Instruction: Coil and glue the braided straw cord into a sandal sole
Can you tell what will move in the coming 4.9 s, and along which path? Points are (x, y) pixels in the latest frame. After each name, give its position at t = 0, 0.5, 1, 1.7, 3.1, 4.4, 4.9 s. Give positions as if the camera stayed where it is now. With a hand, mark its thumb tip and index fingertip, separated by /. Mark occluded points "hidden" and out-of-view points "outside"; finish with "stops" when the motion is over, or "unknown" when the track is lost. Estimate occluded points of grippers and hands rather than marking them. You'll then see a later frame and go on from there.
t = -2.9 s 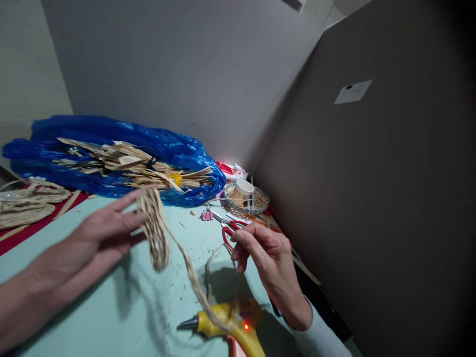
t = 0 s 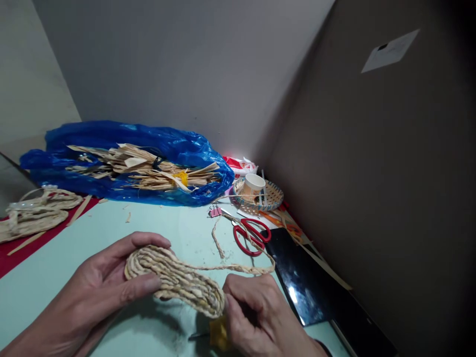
coiled braided straw sole with trailing cord: (176, 280) (183, 286) (186, 294) (182, 309) (182, 306) (181, 318) (185, 309)
left hand: (167, 274)/(159, 243) (180, 280)/(172, 261) (175, 271)/(177, 283) (176, 291)/(184, 296) (161, 246)/(153, 247) (173, 266)/(164, 282) (162, 245)/(166, 253)
right hand: (225, 303)/(245, 326) (197, 341)/(201, 311) (212, 294)/(199, 306) (208, 291)/(195, 316) (215, 289)/(209, 312) (218, 315)/(205, 316) (223, 302)/(209, 311)

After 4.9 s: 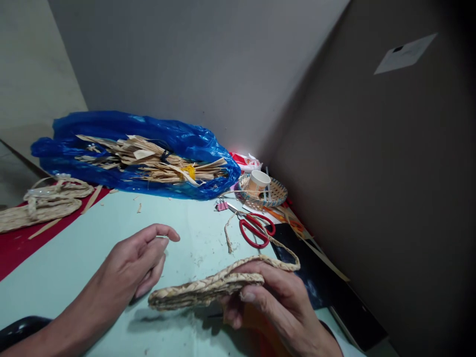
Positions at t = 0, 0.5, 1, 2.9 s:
coiled braided straw sole with trailing cord: (205, 291) (209, 275) (214, 256) (178, 265)
left hand: (177, 234)/(177, 242) (174, 246)/(157, 283) (183, 250)/(191, 235) (177, 259)/(177, 242)
right hand: (240, 286)/(228, 293) (241, 265)/(229, 287) (236, 265)/(223, 264) (281, 274)/(286, 297)

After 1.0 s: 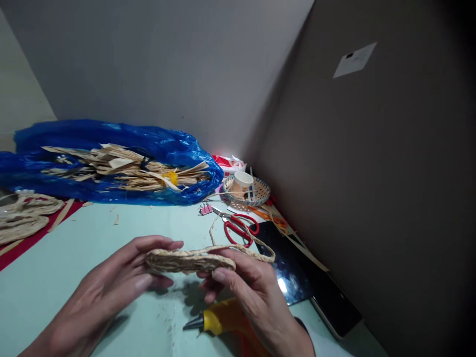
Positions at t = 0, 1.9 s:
coiled braided straw sole with trailing cord: (190, 262) (154, 275)
left hand: (159, 259)/(170, 242) (153, 269)/(152, 251)
right hand: (210, 268)/(199, 269) (253, 273)/(260, 295)

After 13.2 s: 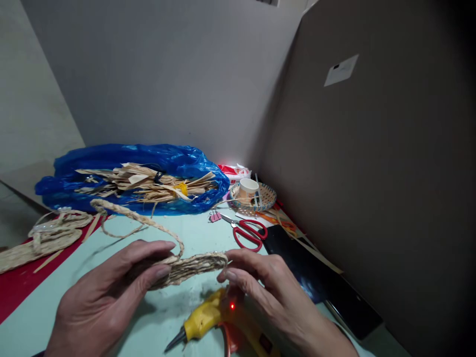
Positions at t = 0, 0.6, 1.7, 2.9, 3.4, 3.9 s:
coiled braided straw sole with trailing cord: (186, 268) (194, 278) (198, 281) (201, 287) stops
right hand: (226, 267)/(221, 279) (223, 269)/(225, 300) (222, 272)/(222, 303) (224, 277)/(223, 308) (223, 276)/(221, 305) (220, 279)/(221, 308)

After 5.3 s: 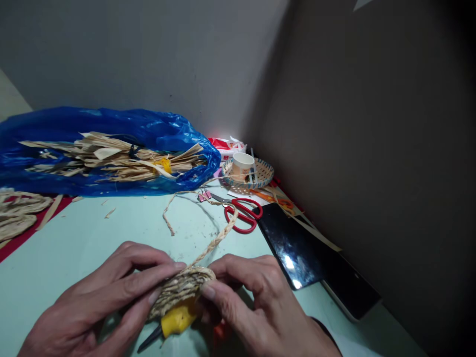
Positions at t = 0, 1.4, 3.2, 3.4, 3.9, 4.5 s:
coiled braided straw sole with trailing cord: (178, 288) (176, 280) (181, 296) (180, 291) (172, 294) (151, 312)
left hand: (153, 288)/(181, 272) (160, 286)/(177, 249) unknown
right hand: (202, 284)/(207, 310) (207, 286)/(203, 303) (208, 299)/(197, 288) (214, 302)/(196, 286) (188, 316)/(187, 282) (189, 321)/(187, 296)

